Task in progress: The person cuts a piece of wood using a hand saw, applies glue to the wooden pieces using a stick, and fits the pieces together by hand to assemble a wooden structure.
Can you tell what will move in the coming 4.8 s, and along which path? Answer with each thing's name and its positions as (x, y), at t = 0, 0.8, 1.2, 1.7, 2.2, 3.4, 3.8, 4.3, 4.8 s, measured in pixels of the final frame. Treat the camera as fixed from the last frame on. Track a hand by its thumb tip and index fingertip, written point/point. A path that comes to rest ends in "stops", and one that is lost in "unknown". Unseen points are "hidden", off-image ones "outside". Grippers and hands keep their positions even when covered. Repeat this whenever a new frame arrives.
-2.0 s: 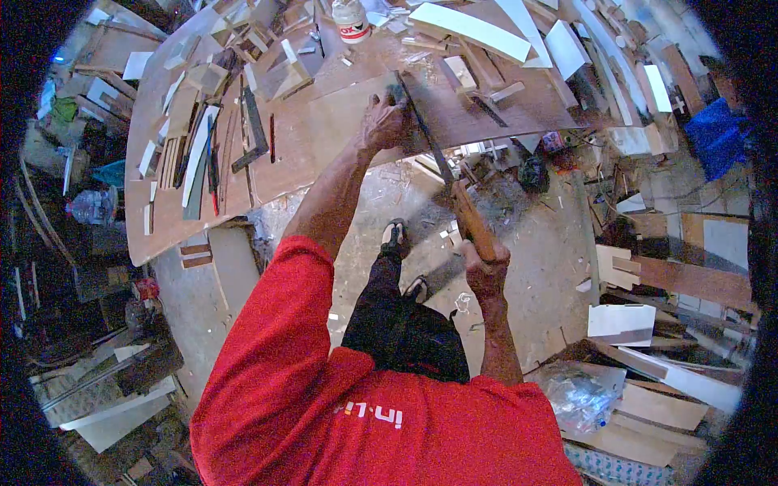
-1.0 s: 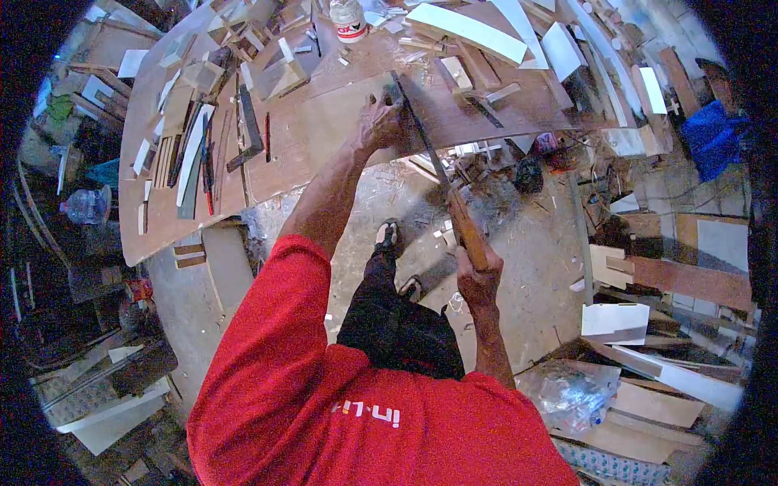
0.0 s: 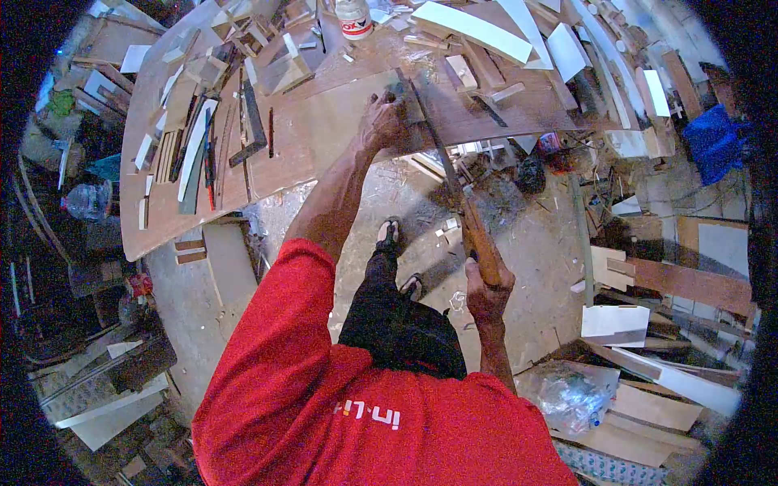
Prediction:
hand saw with wooden handle: (456, 188) (451, 187) (449, 181) (445, 173) (443, 167) (441, 173) (442, 174) (445, 181) (448, 188)
right hand: (472, 264)/(481, 243) (473, 268)/(482, 247) (471, 260)/(478, 241) (467, 252)/(474, 238) (464, 245)/(475, 223) (459, 258)/(468, 236) (463, 260)/(471, 234) (468, 272)/(474, 249) (469, 283)/(479, 258)

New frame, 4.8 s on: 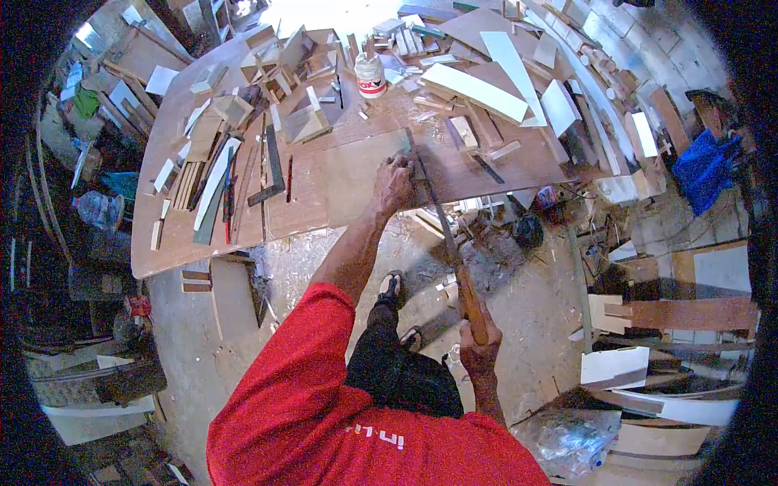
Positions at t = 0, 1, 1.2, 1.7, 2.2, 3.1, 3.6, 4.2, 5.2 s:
hand saw with wooden handle: (449, 238) (451, 242) (449, 233) (459, 236) (450, 238) (448, 231) (445, 224) (446, 222) (445, 234)
right hand: (466, 323)/(475, 301) (469, 319)/(477, 295) (468, 309)/(475, 286) (475, 308)/(484, 284) (470, 311)/(479, 285) (468, 304)/(477, 280) (463, 296)/(468, 275) (468, 299)/(476, 276) (468, 312)/(473, 289)

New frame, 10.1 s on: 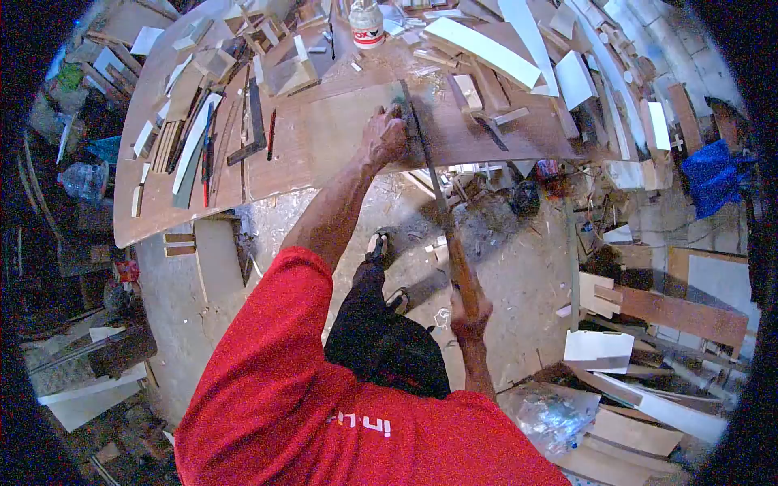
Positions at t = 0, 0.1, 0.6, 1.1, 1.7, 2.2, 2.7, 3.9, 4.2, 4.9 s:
hand saw with wooden handle: (440, 203) (441, 208) (436, 180) (440, 197) (446, 165) (456, 131) (428, 86) (423, 66) stops
small square wood piece: (410, 126) (409, 127) (410, 127) (409, 126) (411, 123) (400, 112) (381, 88) (405, 69) (404, 74) (380, 79)
rectangular sanding block: (466, 92) (466, 92) (466, 92) (466, 92) (466, 92) (466, 92) (466, 92) (427, 61) (446, 66) (414, 49)
left hand: (400, 131)/(400, 127) (401, 134)/(400, 133) (404, 134)/(403, 129) (405, 137)/(404, 129) (405, 139)/(404, 119) (390, 116)/(393, 112) (385, 82)/(394, 92) (408, 72)/(408, 58) (400, 89)/(398, 63) (380, 79)/(387, 74)
right hand: (453, 293)/(460, 275) (458, 294)/(465, 278) (451, 268)/(458, 251) (455, 285)/(464, 262) (453, 238)/(457, 229) (443, 181)/(456, 172) (413, 146)/(431, 107) (431, 72)/(429, 56) (449, 68)/(448, 69) (411, 62)/(421, 44)

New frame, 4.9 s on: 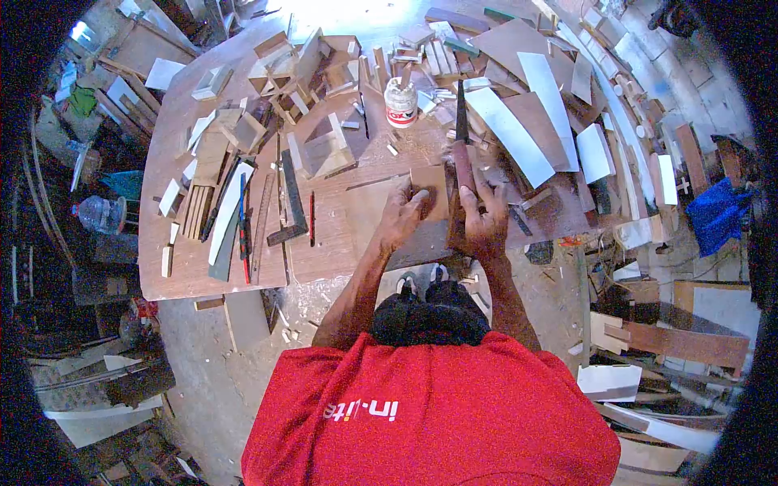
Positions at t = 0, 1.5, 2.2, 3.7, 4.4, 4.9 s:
small square wood piece: (428, 192) (420, 216) (417, 211) (361, 198) (333, 159) (334, 160)
rectangular sanding block: (466, 173) (459, 179) (434, 171) (500, 192) stops
left hand: (429, 194)/(433, 184) (416, 216)/(424, 207) (414, 222)/(422, 198) (332, 194)/(338, 190) (311, 171)/(317, 167) (314, 169)/(317, 170)
right hand: (464, 191)/(472, 167) (454, 197)/(456, 182) (437, 191)/(436, 169) (383, 183)/(379, 179) (366, 154)/(360, 144) (368, 159)/(365, 154)

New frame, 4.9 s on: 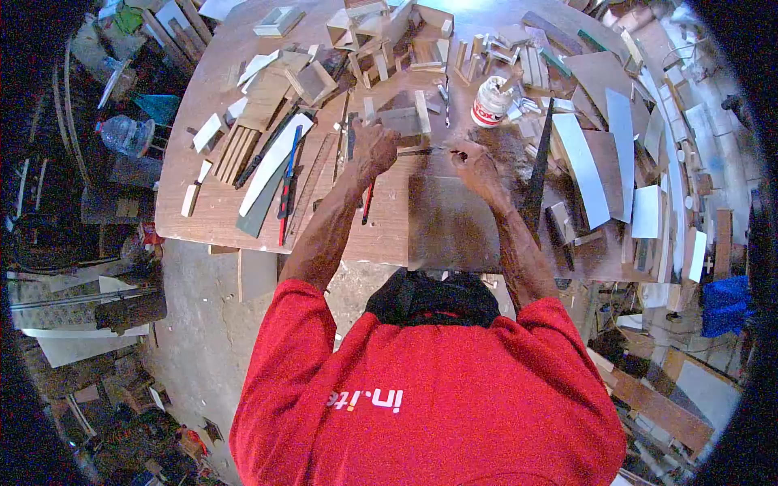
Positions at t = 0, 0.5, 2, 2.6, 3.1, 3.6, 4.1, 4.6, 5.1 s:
left hand: (388, 145)/(390, 146) (387, 144)/(393, 142) (381, 139)/(381, 137) (377, 144)/(388, 122) (375, 144)/(382, 126) (376, 141)/(381, 138) (374, 139)/(379, 137) (378, 139)/(380, 130) (378, 151)/(380, 113)
right hand: (453, 154)/(450, 147) (446, 153)/(444, 140) (420, 138)/(421, 132) (436, 136)/(424, 105) (422, 135)/(418, 121) (421, 133)/(424, 132) (427, 136)/(426, 134) (424, 138)/(422, 134) (428, 142)/(418, 127)

